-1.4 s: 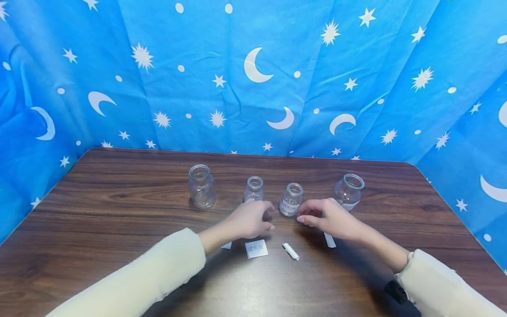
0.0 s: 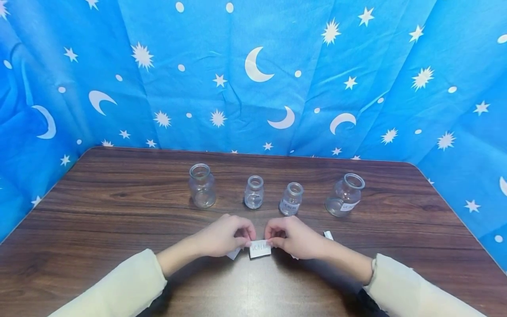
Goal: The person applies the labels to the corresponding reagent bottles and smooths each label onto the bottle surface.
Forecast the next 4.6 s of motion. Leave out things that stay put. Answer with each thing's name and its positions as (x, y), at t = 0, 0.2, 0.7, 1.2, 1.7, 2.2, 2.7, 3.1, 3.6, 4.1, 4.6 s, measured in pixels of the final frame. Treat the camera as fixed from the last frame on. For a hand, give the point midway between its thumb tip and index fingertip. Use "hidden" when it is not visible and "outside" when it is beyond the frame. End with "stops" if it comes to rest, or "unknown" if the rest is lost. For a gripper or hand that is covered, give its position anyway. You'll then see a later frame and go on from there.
white handwritten label: (260, 248) (260, 244) (262, 245) (263, 236) (267, 241) (269, 242) (280, 236) (288, 234) (280, 234) (276, 231) (271, 222)
curled white backing paper: hidden hidden hidden hidden hidden (267, 242) (260, 232) (254, 235) (261, 242) (266, 244) (266, 244)
left hand: (255, 242) (255, 238) (255, 240) (260, 231) (267, 236) (266, 237) (251, 231) (252, 235) (257, 238) (264, 223) (272, 223)
right hand: (271, 243) (272, 239) (274, 237) (275, 236) (273, 238) (275, 239) (294, 239) (299, 234) (291, 234) (288, 230) (277, 219)

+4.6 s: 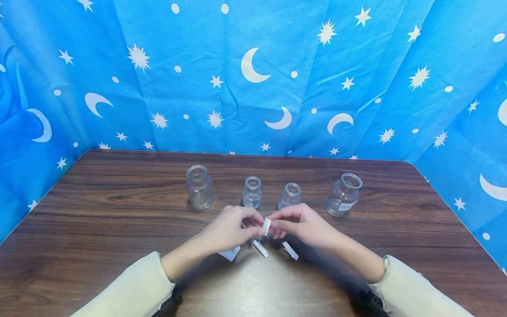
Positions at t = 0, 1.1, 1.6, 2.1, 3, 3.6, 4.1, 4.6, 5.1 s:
white handwritten label: (267, 226) (259, 218) (255, 212) (253, 212) (253, 208) (252, 205) stops
left hand: (267, 228) (257, 220) (254, 212) (250, 211) (249, 208) (248, 205) (246, 202) stops
right hand: (273, 224) (268, 219) (265, 214) (265, 215) (265, 211) (263, 206) (262, 202) (260, 204) (257, 199)

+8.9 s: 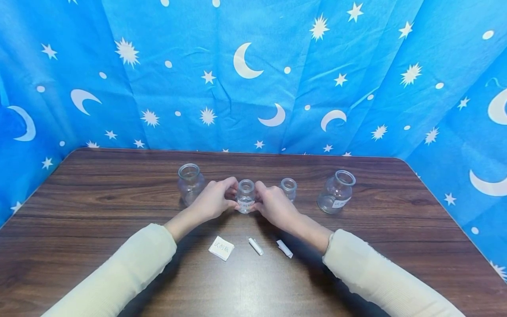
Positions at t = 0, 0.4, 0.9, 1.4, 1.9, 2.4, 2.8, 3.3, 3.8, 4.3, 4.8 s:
white handwritten label: (221, 248) (221, 248) (221, 248) (221, 248) (221, 248) (221, 248) (222, 249) (220, 250) (223, 245) (230, 242) (230, 241)
left hand: (243, 200) (244, 199) (242, 199) (241, 198) (235, 203) (221, 238) (220, 241) (221, 241) (222, 238) (229, 232) (228, 231)
right hand: (257, 201) (258, 201) (255, 202) (255, 199) (257, 207) (242, 234) (235, 246) (235, 248) (238, 241) (248, 241) (249, 239)

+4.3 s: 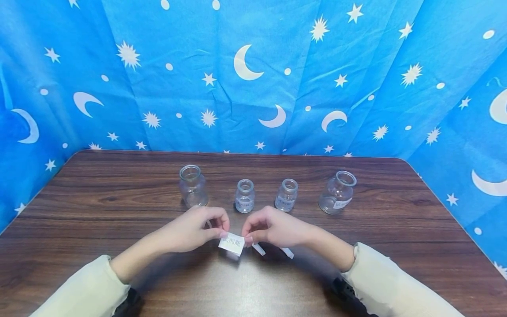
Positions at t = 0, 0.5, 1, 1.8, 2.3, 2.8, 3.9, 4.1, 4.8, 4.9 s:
white handwritten label: (231, 243) (231, 242) (232, 239) (239, 236) (238, 236) (237, 233) (233, 235) stops
left hand: (230, 233) (229, 232) (228, 230) (240, 234) (241, 234) (237, 233) (231, 236) stops
right hand: (249, 241) (250, 240) (249, 237) (246, 231) (245, 234) (247, 233) (248, 234) (245, 235) (251, 239) (251, 239)

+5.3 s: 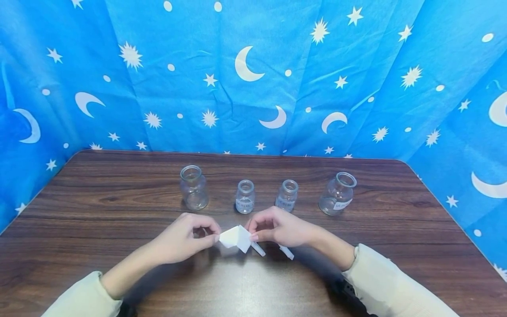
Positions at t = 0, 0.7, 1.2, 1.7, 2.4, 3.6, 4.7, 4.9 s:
white handwritten label: (229, 237) (210, 227) (218, 228) (230, 226) (231, 223) (224, 209) (190, 209) (190, 209)
curled white backing paper: (245, 240) (242, 231) (208, 245) stops
left hand: (223, 239) (208, 230) (217, 231) (230, 229) (227, 225) (219, 213) (186, 210) (186, 211)
right hand: (255, 239) (251, 232) (241, 231) (237, 234) (242, 229) (234, 211) (204, 208) (204, 207)

